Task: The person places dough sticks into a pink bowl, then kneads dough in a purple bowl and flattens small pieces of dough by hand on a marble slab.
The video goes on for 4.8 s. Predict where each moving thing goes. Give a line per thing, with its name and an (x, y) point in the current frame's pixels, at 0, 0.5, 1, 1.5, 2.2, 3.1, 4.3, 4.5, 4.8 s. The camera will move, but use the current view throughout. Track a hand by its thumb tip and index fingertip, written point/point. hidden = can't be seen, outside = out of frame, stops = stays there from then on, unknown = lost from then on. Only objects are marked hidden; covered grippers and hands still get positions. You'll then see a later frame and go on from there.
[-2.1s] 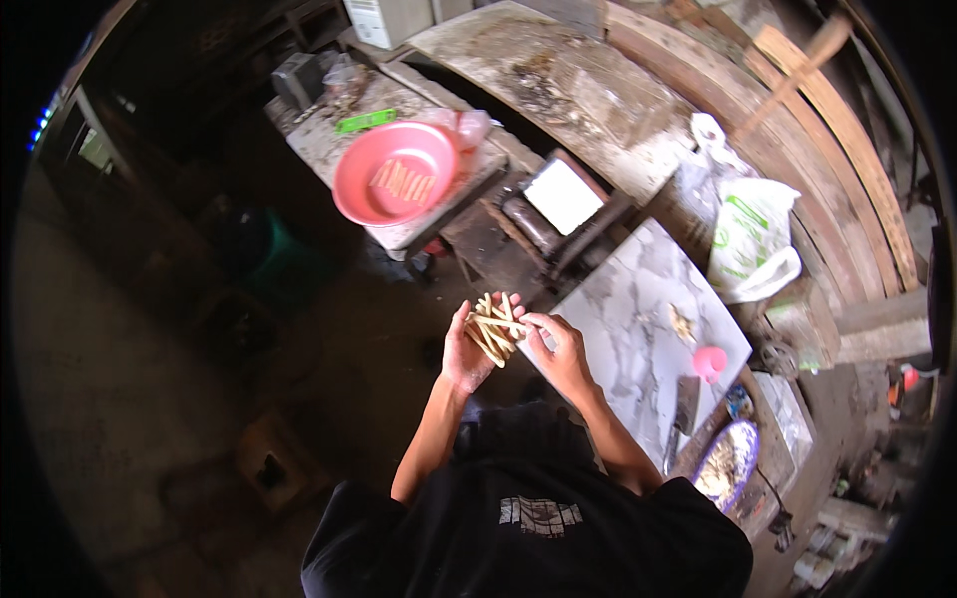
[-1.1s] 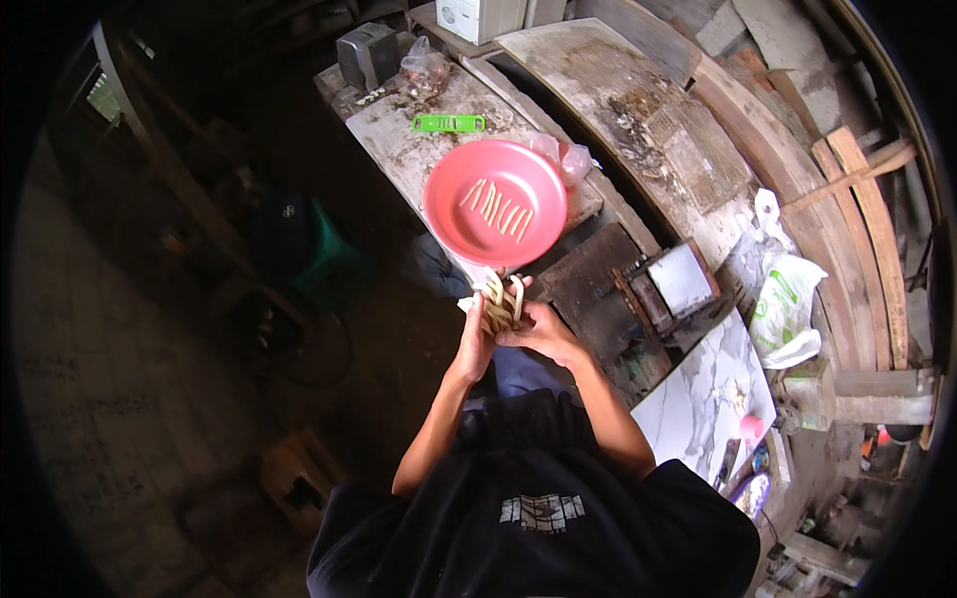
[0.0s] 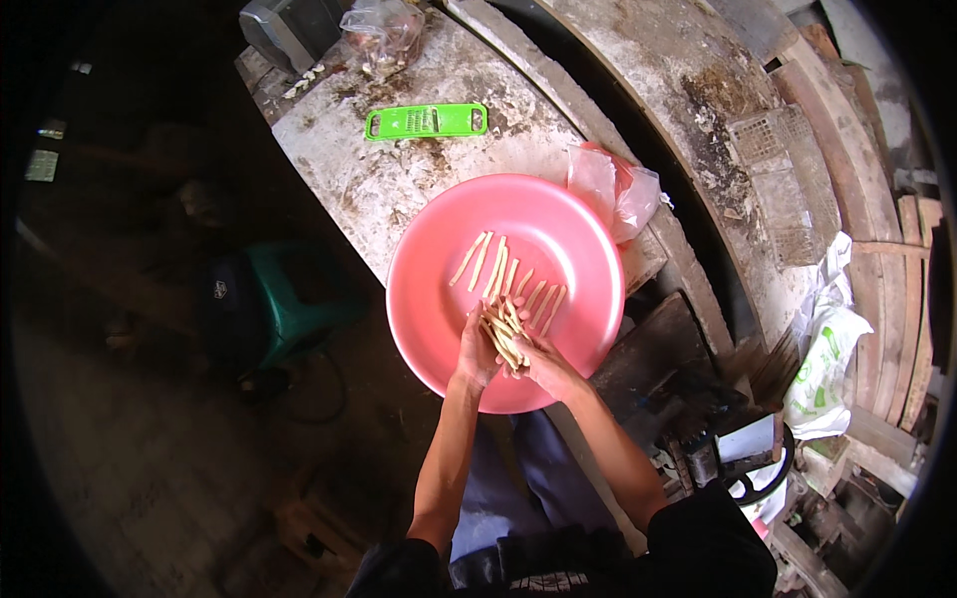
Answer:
bunch of pale dough sticks: (505, 333) (529, 260) (524, 280) stops
small dough scraps: (760, 509) (760, 509) (760, 509) (760, 509) (760, 509) (760, 509) (736, 537) (736, 566) (715, 585)
left hand: (474, 301)/(516, 305) (476, 258)/(508, 267) (472, 306)/(488, 300) (479, 310)/(489, 307) (546, 376)/(542, 383) (599, 406)/(601, 399) (649, 452)/(655, 436) (655, 477)/(664, 462) (655, 487)/(668, 470)
right hand: (516, 342)/(501, 348) (527, 273)/(513, 273) (516, 303)/(511, 301) (514, 324)/(510, 323) (590, 400)/(588, 399) (610, 446)/(617, 442) (640, 460)/(657, 459) (643, 484)/(667, 481) (655, 503)/(668, 501)

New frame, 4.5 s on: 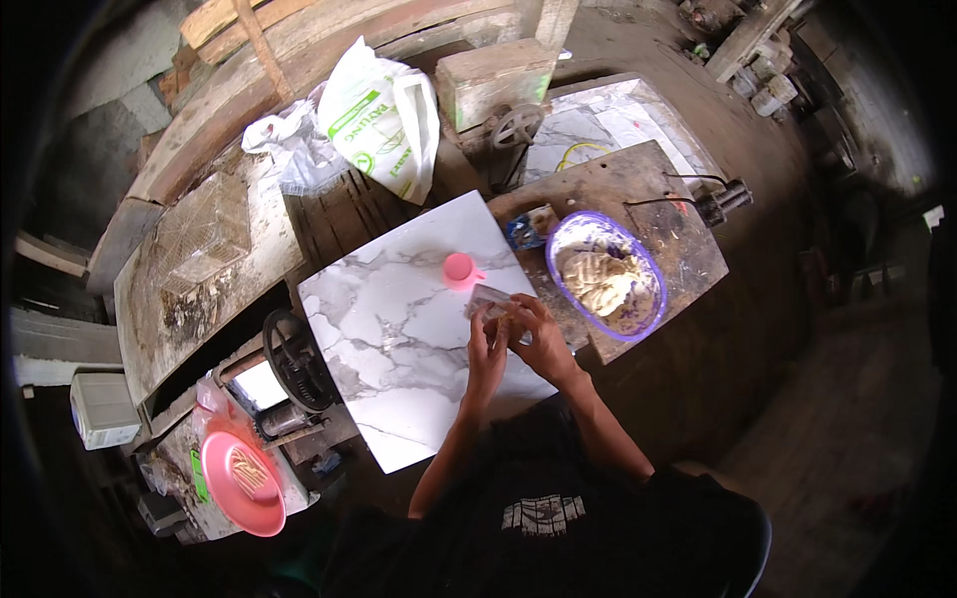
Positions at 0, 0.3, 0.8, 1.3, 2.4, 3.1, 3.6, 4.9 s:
small dough scraps: (504, 314) (600, 298) hidden hidden hidden hidden hidden hidden
left hand: (503, 324)/(495, 307) (530, 315)/(518, 294) (534, 312)/(520, 264) (522, 305)/(517, 267) (546, 307)/(530, 265) (534, 308)/(535, 271) (537, 300)/(538, 265) (541, 290)/(542, 273)
right hand: (510, 338)/(509, 311) (559, 308)/(562, 290) (538, 299)/(528, 280) (534, 301)/(532, 289) (551, 301)/(544, 275) (555, 308)/(552, 295) (571, 304)/(567, 292) (582, 293)/(580, 281)

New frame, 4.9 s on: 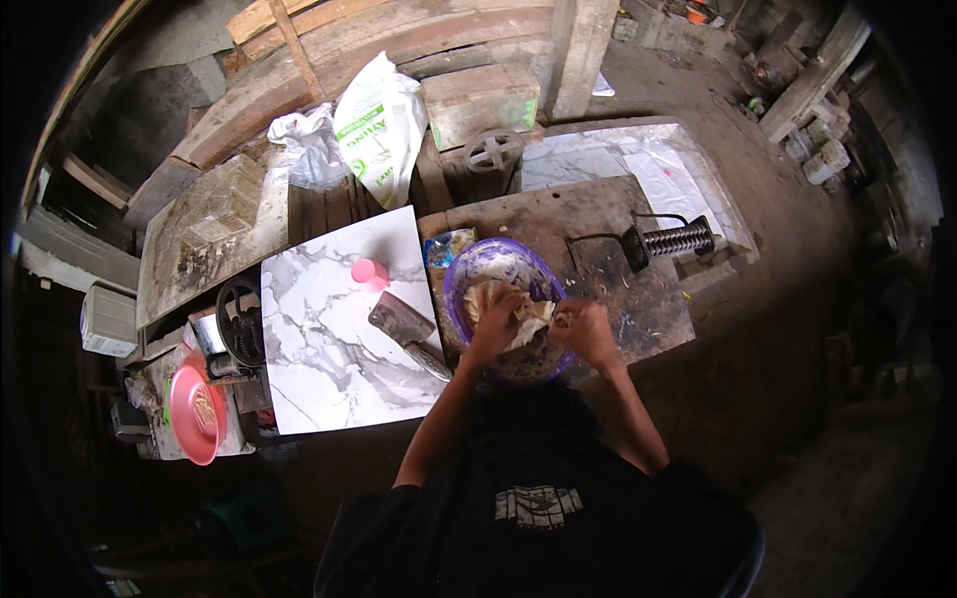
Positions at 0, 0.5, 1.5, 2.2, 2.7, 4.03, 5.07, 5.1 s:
fist-sized piece of dough: (561, 317) (546, 290) (406, 360) (397, 311) (375, 318) (386, 307) (406, 314) (407, 312)
left hand: (524, 323)/(528, 307) (511, 310)/(516, 285) (385, 343)/(408, 349) (346, 319)/(365, 287) (387, 303)/(386, 294) (399, 308)/(394, 289) (378, 308)/(390, 285) (381, 307)/(389, 282)
right hand: (554, 333)/(555, 321) (536, 309)/(536, 277) (437, 386)/(406, 335) (375, 301)/(379, 320) (412, 287)/(386, 276) (426, 281)/(384, 288) (398, 327)/(397, 315) (399, 322)/(400, 314)

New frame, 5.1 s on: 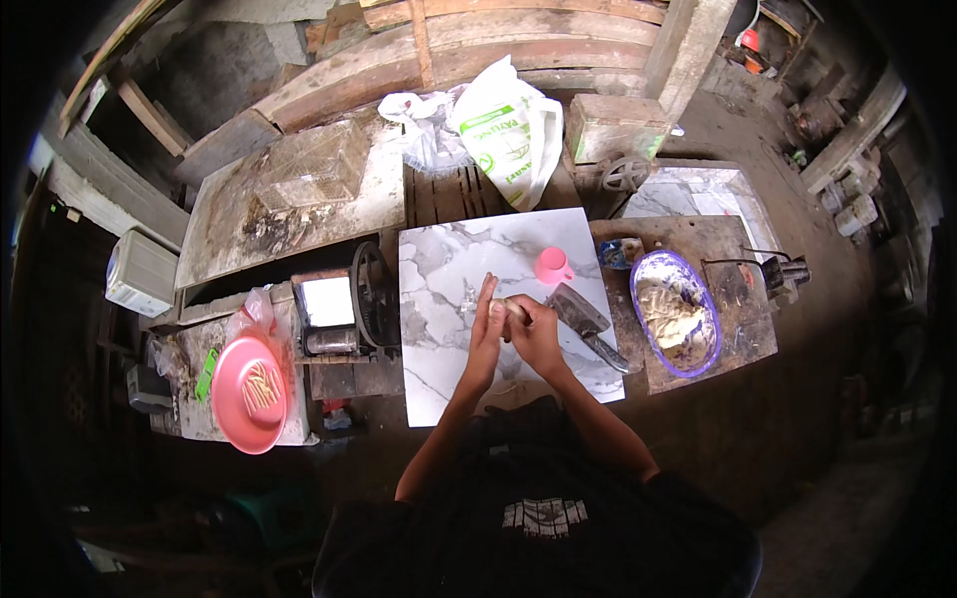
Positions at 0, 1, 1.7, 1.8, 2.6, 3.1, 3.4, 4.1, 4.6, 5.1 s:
fist-sized piece of dough: (511, 314) (483, 341) (457, 318) (486, 324) (512, 313) (479, 312) (470, 324) (504, 316) (475, 313) (478, 332)
left hand: (490, 305)/(494, 282) (435, 305)/(460, 291) (448, 288)/(461, 320) (457, 287)/(474, 317) (492, 304)/(517, 302) (465, 294)/(482, 294) (445, 297)/(467, 331) (492, 314)/(505, 305) (480, 304)/(484, 293) (459, 298)/(473, 336)
right hand: (501, 323)/(502, 315) (486, 358)/(481, 333) (515, 311)/(518, 282) (496, 332)/(495, 295) (503, 312)/(511, 309) (520, 309)/(518, 300) (513, 321)/(510, 307) (512, 310)/(512, 310) (522, 310)/(520, 294) (486, 359)/(487, 318)

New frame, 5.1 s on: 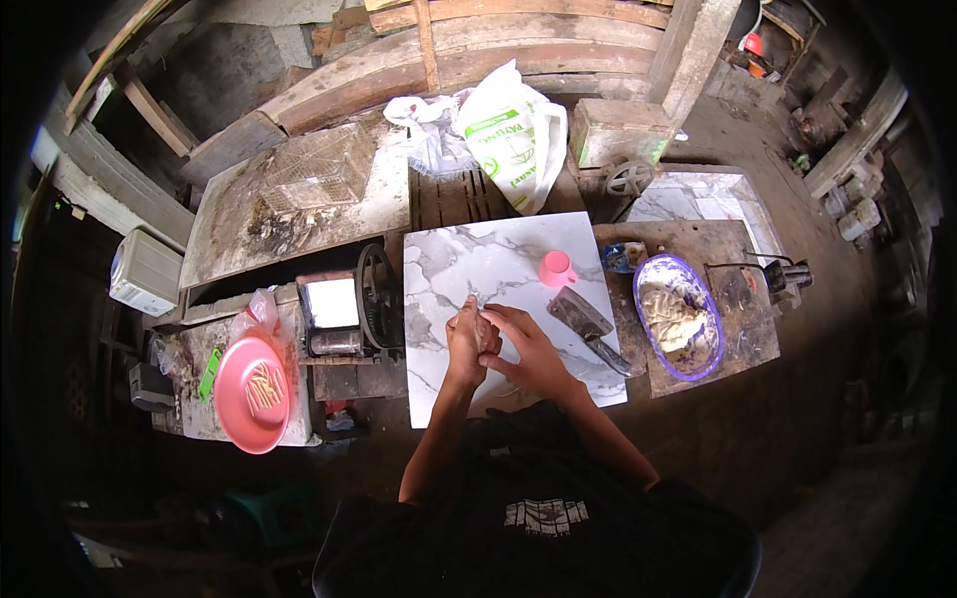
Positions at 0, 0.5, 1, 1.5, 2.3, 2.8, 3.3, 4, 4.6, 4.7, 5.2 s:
fist-sized piece of dough: (481, 335) (496, 325) (499, 318) (469, 326) (498, 321) (515, 317) (510, 325) (512, 367) (511, 347) (508, 348) (499, 353)
left hand: (463, 300)/(476, 338) (467, 293)/(489, 283) (509, 319)/(502, 294) (446, 296)/(471, 322) (455, 302)/(473, 294) (457, 318)/(477, 313) (484, 331)/(490, 330) (510, 346)/(500, 326) (513, 323)/(500, 299) (510, 327)/(496, 302) (485, 356)/(472, 335)
right hand: (490, 361)/(491, 321) (494, 346)/(493, 318) (506, 315)/(507, 322) (497, 338)/(505, 312) (497, 342)/(489, 316) (505, 316)/(512, 316) (500, 341)/(504, 328) (495, 365)/(501, 329) (493, 336)/(501, 299) (492, 339)/(497, 302) (497, 357)/(504, 324)

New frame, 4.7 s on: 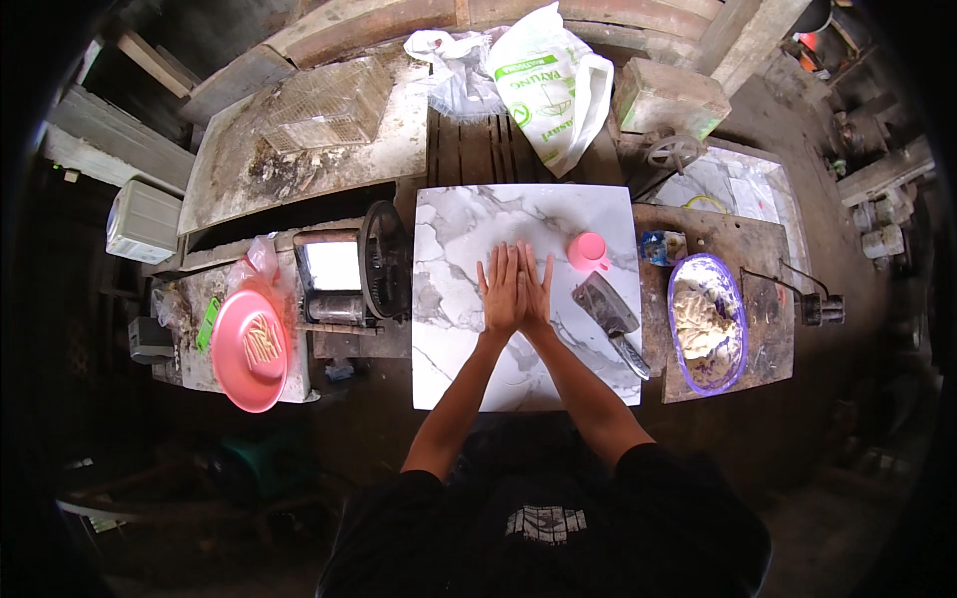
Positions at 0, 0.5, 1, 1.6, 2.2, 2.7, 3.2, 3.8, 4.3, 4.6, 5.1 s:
fist-sized piece of dough: (517, 302) (507, 305) (508, 295) (516, 297) (516, 307) (535, 298) (525, 326) (530, 302) (523, 319) (530, 326) (527, 300)
left hand: (522, 281)/(510, 253) (493, 309)/(481, 284) (503, 311)/(497, 285) (510, 322)/(512, 296) (517, 328)/(510, 294) (536, 288)/(530, 261) (525, 298)/(509, 265) (516, 312)/(515, 291) (528, 347)/(517, 318) (535, 349)/(519, 318) (525, 333)/(524, 303)
right hand: (501, 290)/(511, 253) (505, 310)/(515, 276) (510, 282)/(523, 252) (522, 331)/(522, 302) (529, 327)/(521, 298) (550, 297)/(543, 288) (542, 331)/(540, 315) (536, 309)/(537, 300) (528, 293)/(528, 267) (532, 289)/(530, 264) (534, 325)/(527, 302)

